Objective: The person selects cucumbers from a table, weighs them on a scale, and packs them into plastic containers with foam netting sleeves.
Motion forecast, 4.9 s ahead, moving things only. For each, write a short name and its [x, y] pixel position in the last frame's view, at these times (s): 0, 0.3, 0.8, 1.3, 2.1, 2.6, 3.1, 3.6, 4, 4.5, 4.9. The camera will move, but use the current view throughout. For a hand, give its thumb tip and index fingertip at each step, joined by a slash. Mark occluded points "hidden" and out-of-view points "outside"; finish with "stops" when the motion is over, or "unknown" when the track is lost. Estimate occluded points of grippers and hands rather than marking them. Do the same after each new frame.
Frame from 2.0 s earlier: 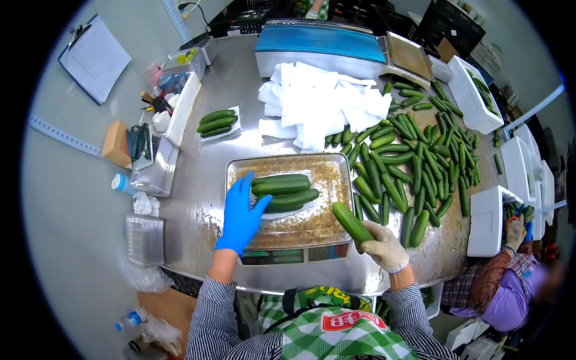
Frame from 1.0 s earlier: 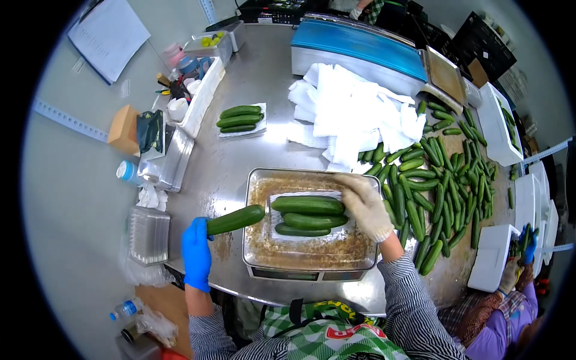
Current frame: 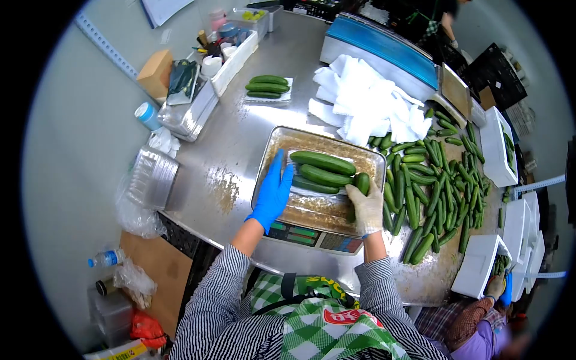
large green cucumber: [322, 162] [322, 162] [325, 162] [324, 163] [281, 104] [259, 107] [264, 108] [276, 79] [277, 73] [284, 66] [290, 64]
dark green cucumber: [359, 195] [358, 193] [365, 193] [366, 198] [322, 121] [290, 108] [322, 100] [323, 97] [299, 79] [311, 73] [389, 146]
foam-lined tray of cucumbers: [320, 175] [318, 175] [319, 175] [318, 176] [279, 118] [259, 118] [261, 117] [273, 88] [274, 81] [280, 75] [283, 71]
left hand: [291, 167]/[280, 150] [294, 168]/[288, 151] [296, 159]/[293, 141] [299, 163]/[293, 143] [250, 92]/[254, 91] [236, 102]/[237, 102] [259, 130]/[258, 104] [267, 98]/[271, 73] [273, 94]/[274, 70] [274, 91]/[273, 67] [272, 85]/[278, 60]
right hand: [349, 186]/[354, 177] [344, 185]/[355, 178] [359, 170]/[362, 169] [363, 181]/[367, 177] [308, 100]/[312, 109] [275, 98]/[279, 106] [312, 85]/[313, 94] [310, 88]/[316, 93] [292, 71]/[298, 70] [302, 61]/[304, 66] [392, 123]/[383, 124]

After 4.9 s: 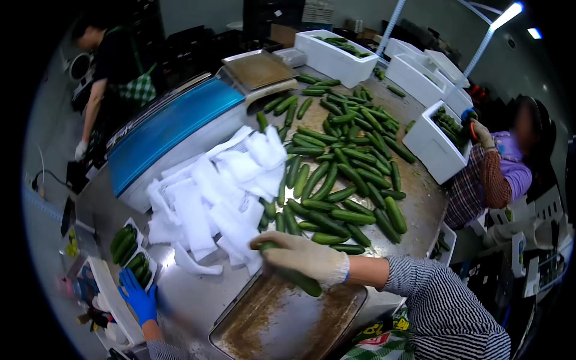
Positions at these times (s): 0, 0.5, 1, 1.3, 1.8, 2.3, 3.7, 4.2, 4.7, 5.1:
dark green cucumber: [291, 269] [346, 252] [359, 207] [370, 207] [368, 200] [363, 229] [282, 327] [288, 340] stops
thick green cucumber: hidden [388, 206] [378, 194] [385, 187] [385, 190] [381, 222] [291, 322] stops
curved green cucumber: hidden hidden [393, 168] [381, 171] [388, 190] [381, 215] [291, 307] stops
slim green cucumber: hidden hidden hidden hidden [401, 148] [390, 153] [314, 302] stops
long green cucumber: hidden hidden hidden hidden hidden hidden [321, 214] [350, 230] [350, 198] [347, 194]
left hand: [151, 288]/[126, 269] [356, 258]/[351, 260] [371, 204]/[362, 202] [379, 206]/[364, 196] [385, 203]/[371, 193] [380, 238]/[367, 221] [306, 323]/[276, 328] outside outside outside
right hand: [264, 255]/[255, 246] [344, 204]/[346, 191] [379, 192]/[377, 189] [381, 179]/[385, 177] [382, 209]/[379, 214] [379, 163]/[380, 148] [364, 219]/[357, 202] [389, 239]/[369, 229] [383, 228]/[370, 212] [372, 232]/[363, 229]

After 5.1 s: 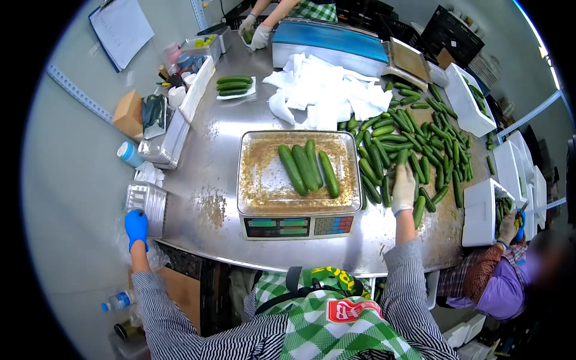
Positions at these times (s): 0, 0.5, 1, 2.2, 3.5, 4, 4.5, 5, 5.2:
dark green cucumber: [292, 169] [292, 169] [292, 169] [292, 169] [292, 169] [292, 169] [292, 169] [284, 173] [340, 196]
clear plastic tray: [146, 207] [143, 207] [160, 168] [303, 212] [261, 229] [382, 240] [331, 220] [307, 178] [353, 236]
thick green cucumber: [305, 168] [305, 168] [305, 168] [310, 207] [256, 207] [356, 222] [359, 201] [325, 169] [325, 169]
left hand: [143, 214]/[142, 214] [122, 205]/[119, 205] [135, 174]/[150, 187] [308, 188]/[325, 194] [248, 188]/[268, 198] [363, 222]/[356, 225] [309, 202]/[309, 207] [283, 166]/[284, 186] [347, 200]/[343, 215]
right hand: [400, 164]/[396, 165] [395, 195]/[397, 190] [380, 198]/[380, 191] [349, 201]/[340, 192] [371, 175]/[373, 165] [364, 227]/[357, 222] [367, 202]/[361, 195] [351, 177]/[357, 164] [344, 215]/[343, 196]

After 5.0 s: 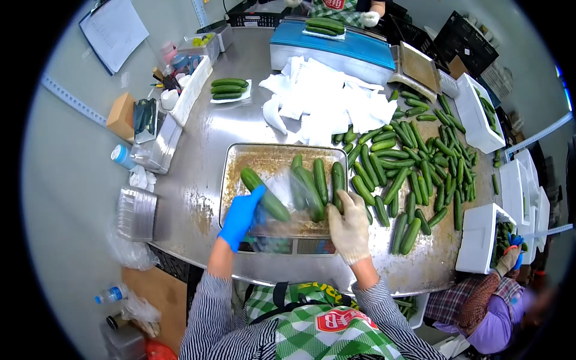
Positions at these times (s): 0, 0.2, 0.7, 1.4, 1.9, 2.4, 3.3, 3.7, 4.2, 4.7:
dark green cucumber: [265, 194] [321, 224] [364, 239] stops
clear plastic tray: [290, 200] [329, 269] [361, 290] [274, 253] [266, 231] [317, 270] [335, 282] [343, 279] [354, 273] [370, 270]
thick green cucumber: [311, 193] [311, 193] [311, 193] [293, 188] [261, 203] stops
short green cucumber: [320, 181] [320, 181] [320, 181] [320, 181] [320, 181] [311, 232] [330, 244] [337, 241] [345, 237] [349, 243]
long green cucumber: hidden hidden hidden hidden hidden [393, 182] [393, 182] [393, 182] [379, 170] [343, 178]
left hand: [263, 188]/[265, 208] [325, 234]/[322, 245] [338, 273]/[336, 277] [259, 227]/[274, 236] [253, 208]/[260, 220] [319, 235]/[322, 247] [333, 251]/[335, 255] [341, 250]/[340, 252] [353, 244]/[351, 246] [358, 249]/[356, 255]
right hand: [334, 207]/[343, 191] [323, 245]/[325, 223] [362, 247]/[374, 234] [306, 219]/[310, 199] [328, 185]/[342, 175] [379, 215]/[383, 213] [356, 190]/[361, 175] [345, 186]/[345, 171] [396, 161]/[397, 154] [354, 161]/[352, 149]

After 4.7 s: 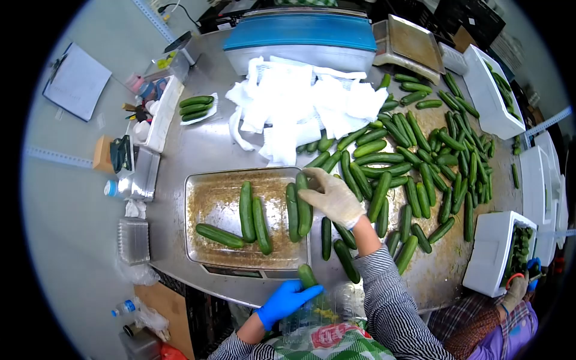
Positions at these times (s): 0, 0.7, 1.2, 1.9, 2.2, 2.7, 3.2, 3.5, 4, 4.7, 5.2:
clear plastic tray: [331, 310] [320, 319] [330, 330] [310, 343] [312, 343] [312, 341] [300, 332] [295, 323] [309, 318] [293, 332] [289, 327]
short green cucumber: [310, 280] [303, 291] [311, 300] [294, 304] [294, 304] [301, 304] [295, 304] [289, 293] [306, 287] [289, 298] [279, 292]
long green cucumber: [304, 205] [290, 210] stops
green cucumber: hidden hidden hidden hidden hidden hidden hidden [322, 162] [335, 136] [292, 211] [360, 209]
left hand: [317, 289]/[319, 292] [311, 300]/[311, 307] [311, 313]/[308, 314] [301, 316]/[303, 321] [303, 314]/[304, 318] [310, 312]/[310, 317] [304, 312]/[299, 320] [297, 300]/[294, 311] [312, 296]/[313, 301] [295, 308]/[298, 314] [287, 301]/[289, 307]
right hand: [303, 193]/[308, 172] [281, 197]/[284, 177] [314, 189]/[312, 173] [325, 178]/[328, 158] [360, 162]/[357, 158] [352, 191]/[347, 177] [321, 172]/[315, 164] [340, 167]/[339, 157] [339, 147]/[342, 149] [306, 207]/[296, 208] [356, 227]/[369, 212]

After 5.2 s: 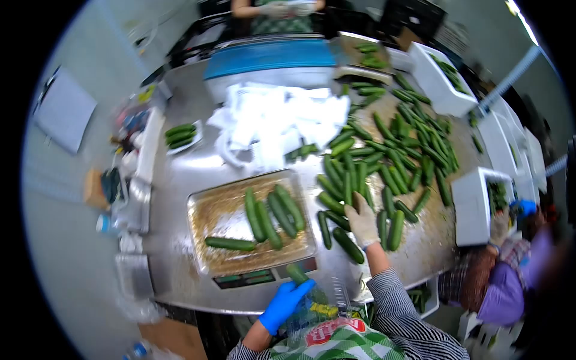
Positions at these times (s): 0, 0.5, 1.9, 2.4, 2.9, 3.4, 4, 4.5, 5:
clear plastic tray: [320, 308] [368, 261] [370, 282] [379, 269] [373, 285] [316, 312] [284, 329] [286, 345] [305, 326]
short green cucumber: [300, 278] [355, 232] [361, 238] [361, 237] hidden hidden hidden hidden hidden
green cucumber: hidden hidden hidden hidden [354, 214] [287, 206] [286, 201] [358, 214] hidden
left hand: [311, 281]/[313, 290] [355, 235]/[351, 224] [359, 255]/[358, 255] [365, 243]/[361, 243] [359, 261]/[360, 261] [281, 294]/[295, 295] [248, 305]/[265, 306] [274, 349]/[275, 329] [296, 337]/[294, 320]
right hand: [349, 206]/[356, 194] [379, 221]/[364, 219] [432, 206]/[414, 197] [419, 202]/[431, 203] [358, 218]/[355, 205] [280, 247]/[282, 226] [285, 234]/[291, 220] [358, 221]/[363, 216] [335, 171]/[344, 153]

